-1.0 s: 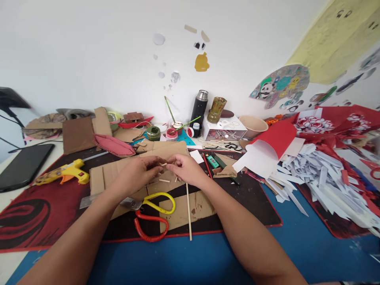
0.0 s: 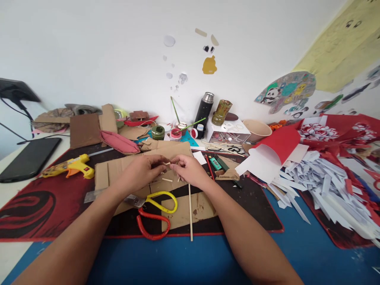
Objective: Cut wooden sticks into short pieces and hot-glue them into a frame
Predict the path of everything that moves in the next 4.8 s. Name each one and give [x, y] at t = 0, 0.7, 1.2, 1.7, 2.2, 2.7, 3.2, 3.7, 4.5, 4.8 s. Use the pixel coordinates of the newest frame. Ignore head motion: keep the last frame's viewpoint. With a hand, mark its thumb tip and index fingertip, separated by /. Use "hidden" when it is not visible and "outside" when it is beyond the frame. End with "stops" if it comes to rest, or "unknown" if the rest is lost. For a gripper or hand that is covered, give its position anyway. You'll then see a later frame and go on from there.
short wooden stick: [166, 164] [166, 163] [166, 164] [165, 163] [164, 161] [167, 169] [169, 170] [163, 158] [157, 155] hidden
short wooden stick: [167, 180] [167, 180] [167, 180] [167, 180] [167, 180] [167, 180] [167, 180] [167, 180] [166, 178] [167, 170]
left hand: [167, 166]/[169, 167] [166, 166]/[169, 165] [166, 167]/[169, 165] [166, 166]/[168, 164] [164, 162]/[165, 163] [168, 169]/[170, 169] [167, 169]/[167, 170] [161, 159]/[162, 161] [160, 156]/[159, 157] [163, 159]/[162, 162]
right hand: [169, 166]/[170, 166] [171, 164]/[171, 165] [171, 164]/[170, 166] [170, 163]/[172, 167] [173, 165]/[175, 165] [175, 162]/[175, 162] [173, 163]/[174, 163] [169, 166]/[170, 167] [167, 179]/[169, 178] [168, 170]/[170, 170]

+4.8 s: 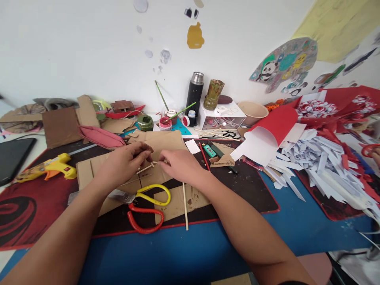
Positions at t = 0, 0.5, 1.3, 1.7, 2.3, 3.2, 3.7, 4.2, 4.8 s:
short wooden stick: [158, 162] [162, 165] [162, 164] [155, 156] [157, 153] [158, 151] stops
left hand: [150, 151]/[151, 155] [151, 152]/[151, 155] [148, 160]/[149, 156] [149, 157]/[148, 157] [159, 152]/[156, 154] [161, 149]/[154, 152] [158, 150]/[156, 149] [159, 150]/[155, 148] [158, 149]/[153, 150]
right hand: [158, 162]/[161, 162] [160, 161]/[162, 159] [161, 159]/[163, 159] [158, 159]/[160, 160] [158, 150]/[160, 152] [156, 149]/[160, 153] [158, 145]/[163, 148] [157, 145]/[163, 148] [159, 142]/[163, 147]

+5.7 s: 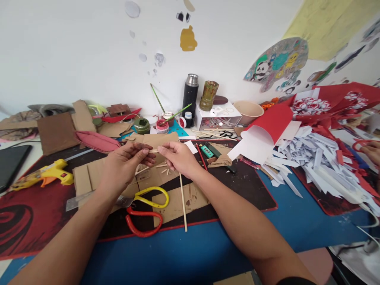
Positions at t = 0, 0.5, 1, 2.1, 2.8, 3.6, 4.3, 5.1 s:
right hand: [155, 148]/[157, 151] [155, 146]/[157, 150] [154, 149]/[156, 152] [152, 154]/[151, 160] [154, 155]/[153, 160] [156, 157]/[155, 161] [160, 153]/[158, 154] [161, 157]/[161, 160]

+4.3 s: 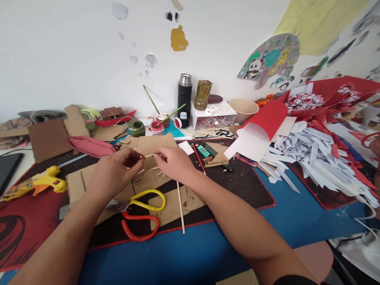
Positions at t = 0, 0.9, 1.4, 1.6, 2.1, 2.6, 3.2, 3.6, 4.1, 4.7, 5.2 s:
short wooden stick: [148, 155] [150, 158] [148, 155] [148, 156] [148, 157] [145, 152] [148, 152] [145, 151] [142, 149] [133, 158] [137, 156]
short wooden stick: [150, 156] [151, 159] [149, 155] [149, 156] [149, 158] [146, 152] [149, 153] [146, 151] [143, 150] [134, 159] [139, 156]
short wooden stick: [156, 169] [156, 169] [156, 169] [156, 169] [156, 169] [156, 169] [156, 169] [156, 169] [156, 169] [153, 159] [151, 161]
left hand: [142, 160]/[139, 162] [145, 163]/[142, 165] [143, 158]/[138, 159] [141, 161]/[139, 161] [142, 161]/[140, 161] [146, 154]/[142, 158] [148, 154]/[141, 161] [142, 151]/[139, 156] [135, 152]/[134, 155] [126, 157]/[129, 159] [133, 152]/[130, 155]
right hand: [155, 155]/[153, 157] [157, 159]/[156, 162] [155, 156]/[152, 159] [155, 157]/[152, 159] [155, 160]/[155, 163] [160, 149]/[156, 153] [177, 129]/[178, 134] [154, 161]/[155, 161] [157, 168]/[158, 168] [154, 160]/[155, 159] [152, 160]/[152, 160]

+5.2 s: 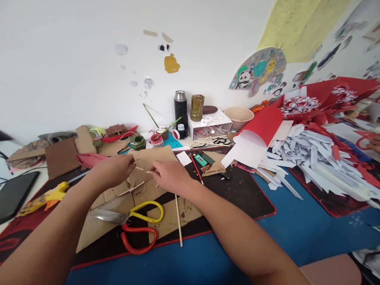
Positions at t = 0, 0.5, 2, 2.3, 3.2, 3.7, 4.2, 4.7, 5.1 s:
short wooden stick: [139, 168] hidden [148, 161] stops
short wooden stick: [140, 169] hidden [150, 161] stops
short wooden stick: [150, 173] [149, 176] [148, 178] [148, 178] [145, 175] [147, 172] [145, 167] [149, 170] [147, 168]

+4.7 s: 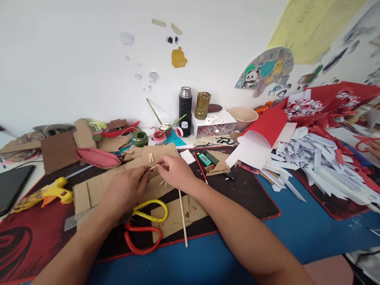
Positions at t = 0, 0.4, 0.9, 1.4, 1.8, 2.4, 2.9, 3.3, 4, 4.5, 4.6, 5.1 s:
right hand: [156, 166]/[156, 166] [154, 164]/[154, 165] [155, 170]/[157, 172] [154, 170]/[158, 170] [154, 169]/[158, 170] [154, 169]/[158, 170] [155, 166]/[154, 169] [154, 169]/[153, 169] [154, 171]/[153, 172] [152, 173]/[158, 174] stops

